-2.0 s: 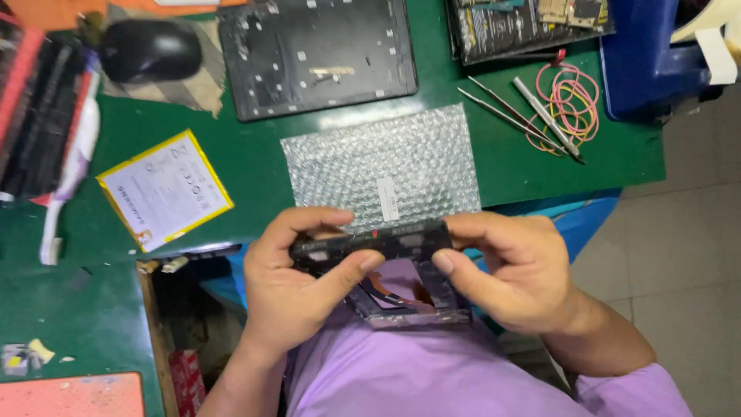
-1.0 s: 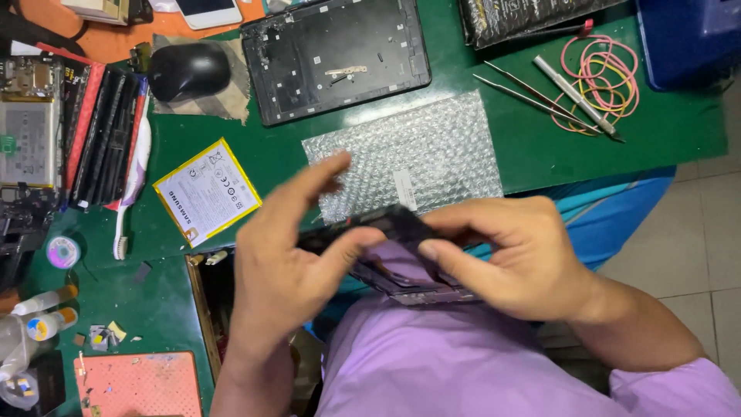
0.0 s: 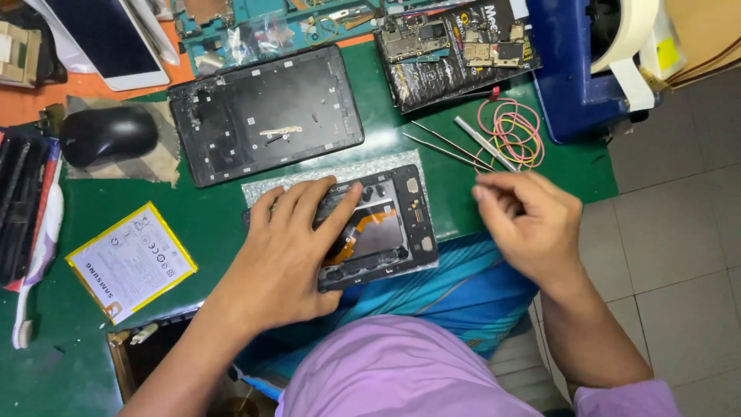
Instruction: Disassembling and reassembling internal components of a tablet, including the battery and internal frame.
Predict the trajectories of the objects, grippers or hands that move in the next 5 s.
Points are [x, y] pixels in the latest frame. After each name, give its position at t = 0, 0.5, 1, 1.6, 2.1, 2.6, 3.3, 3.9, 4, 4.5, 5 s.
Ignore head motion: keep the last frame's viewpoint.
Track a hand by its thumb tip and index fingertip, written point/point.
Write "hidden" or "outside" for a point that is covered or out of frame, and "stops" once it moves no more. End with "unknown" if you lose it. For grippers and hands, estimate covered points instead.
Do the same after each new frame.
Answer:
opened black tablet with orange flex cable: [342, 232] [317, 225] [307, 224] [311, 226] [308, 227] [309, 231] [306, 224] [313, 226] [314, 227] [306, 226] [322, 225]
black precision screwdriver with red cap: [463, 100] [463, 100] [450, 110] [478, 130] [481, 126] [496, 142] [521, 151] [502, 151] [519, 148] [551, 137] [519, 167]
left hand: [336, 301]/[355, 188] [311, 291]/[316, 175] [365, 293]/[367, 204] [371, 275]/[369, 203] [378, 277]/[379, 211] [382, 271]/[380, 208] [333, 271]/[291, 178] [312, 286]/[282, 172] [313, 288]/[284, 173] [310, 285]/[277, 179] [256, 282]/[197, 234]
right hand: [480, 189]/[480, 180] [484, 141]/[484, 129] [468, 111]/[466, 99] [503, 134]/[503, 127] [486, 134]/[491, 108] [489, 138]/[499, 128] [513, 138]/[529, 141] [491, 141]/[515, 140] [511, 139]/[534, 142] [545, 146]/[550, 120] [537, 165]/[523, 166]

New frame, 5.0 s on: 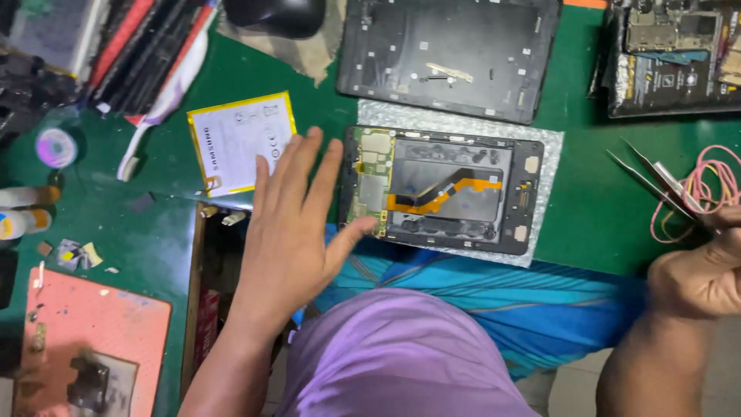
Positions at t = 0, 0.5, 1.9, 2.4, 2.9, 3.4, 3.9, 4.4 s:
opened black tablet with orange flex cable: [442, 190] [442, 190] [411, 188] [412, 190] [411, 190] [408, 196] [415, 195] [414, 193]
black precision screwdriver with red cap: [712, 228] [574, 243] [582, 236] [578, 221] [581, 215] [591, 185] hidden hidden
left hand: [373, 224]/[337, 148] [320, 201]/[286, 150] [472, 250]/[474, 189] [493, 255]/[510, 200] [488, 247]/[497, 197] [469, 260]/[482, 209] [463, 259]/[477, 212] [463, 261]/[475, 212]
right hand: outside/[704, 228] [556, 217]/[546, 202] [576, 199]/[569, 184] [578, 195]/[578, 183] [578, 191]/[579, 181] [579, 183]/[599, 154] [488, 260]/[503, 146] [494, 250]/[511, 157]

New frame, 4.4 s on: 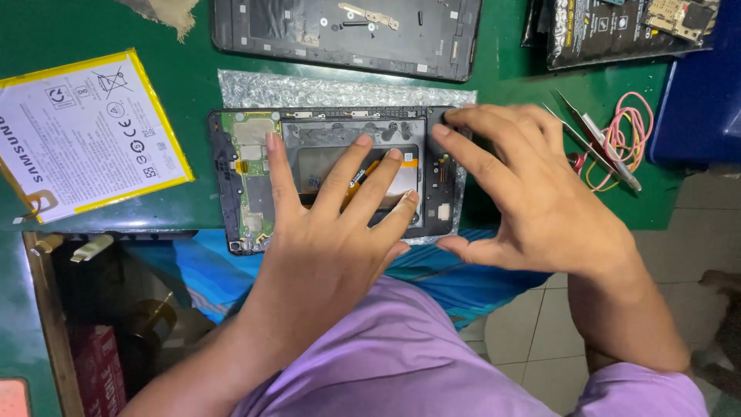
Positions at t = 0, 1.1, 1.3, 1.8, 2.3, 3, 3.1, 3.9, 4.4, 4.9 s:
left hand: [400, 251]/[409, 198] [399, 221]/[394, 174] [398, 220]/[394, 176] [403, 230]/[402, 182] [395, 253]/[403, 179] [397, 254]/[404, 182] [399, 253]/[405, 181] [417, 274]/[435, 206] [429, 275]/[441, 197] [431, 259]/[440, 190]
right hand: [434, 238]/[442, 130] [424, 221]/[452, 176] [424, 223]/[451, 177] [421, 224]/[455, 182] [420, 194]/[453, 188] [423, 206]/[460, 185] [442, 225]/[463, 204] [458, 246]/[464, 223] [460, 242]/[461, 190] [455, 233]/[452, 183]

